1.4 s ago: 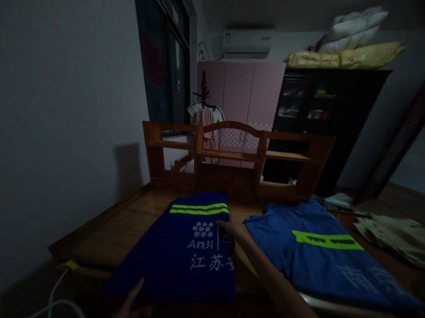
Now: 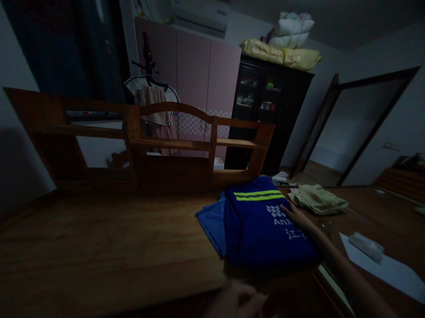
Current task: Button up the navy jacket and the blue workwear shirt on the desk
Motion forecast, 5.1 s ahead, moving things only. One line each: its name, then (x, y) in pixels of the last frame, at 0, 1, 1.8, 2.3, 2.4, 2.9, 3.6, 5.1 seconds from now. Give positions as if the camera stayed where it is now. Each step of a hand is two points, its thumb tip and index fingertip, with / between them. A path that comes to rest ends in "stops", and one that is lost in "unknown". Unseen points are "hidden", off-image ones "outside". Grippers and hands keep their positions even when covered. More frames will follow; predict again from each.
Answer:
left hand: (258, 280)/(258, 310) (176, 202)/(177, 204) (172, 203)/(174, 204) (172, 204)/(173, 204) (172, 204)/(174, 204) (172, 203)/(174, 204) (172, 202)/(174, 204) (176, 203)/(174, 210)
right hand: (282, 207)/(285, 199) (207, 195)/(208, 197) (202, 205)/(200, 204) (203, 206)/(201, 199) (203, 207)/(201, 197) (203, 207)/(201, 197) (200, 205)/(201, 202) (248, 197)/(247, 193)

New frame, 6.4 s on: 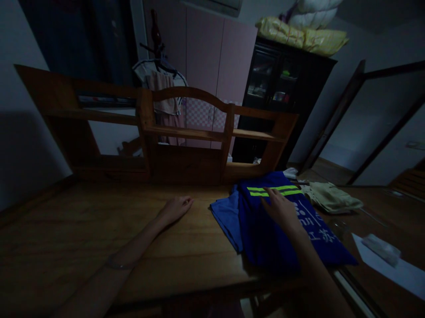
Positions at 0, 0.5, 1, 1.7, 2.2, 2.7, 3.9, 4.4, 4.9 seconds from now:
navy jacket with reflective stripes: (282, 228) (289, 221) (288, 222) (287, 221) (287, 221) (288, 222) hidden hidden hidden
right hand: (263, 197)/(264, 188) (249, 193)/(252, 196) (254, 191)/(255, 194) (252, 190)/(253, 194) (248, 194)/(252, 191) (251, 194)/(257, 194) unknown

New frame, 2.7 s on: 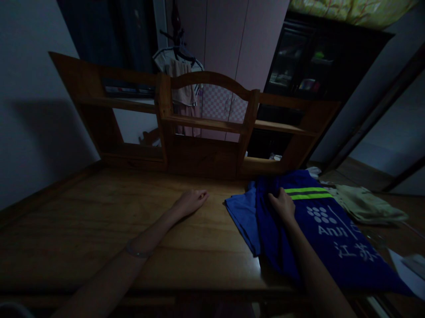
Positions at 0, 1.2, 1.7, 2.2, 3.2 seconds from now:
navy jacket with reflective stripes: (314, 230) hidden hidden hidden (303, 228)

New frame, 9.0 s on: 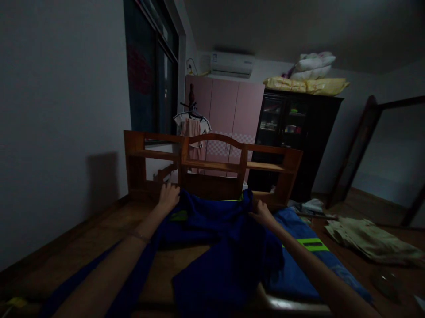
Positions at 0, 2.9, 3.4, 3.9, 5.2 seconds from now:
left hand: (181, 196)/(181, 194) (222, 199)/(223, 191) (218, 222)/(215, 223) unknown

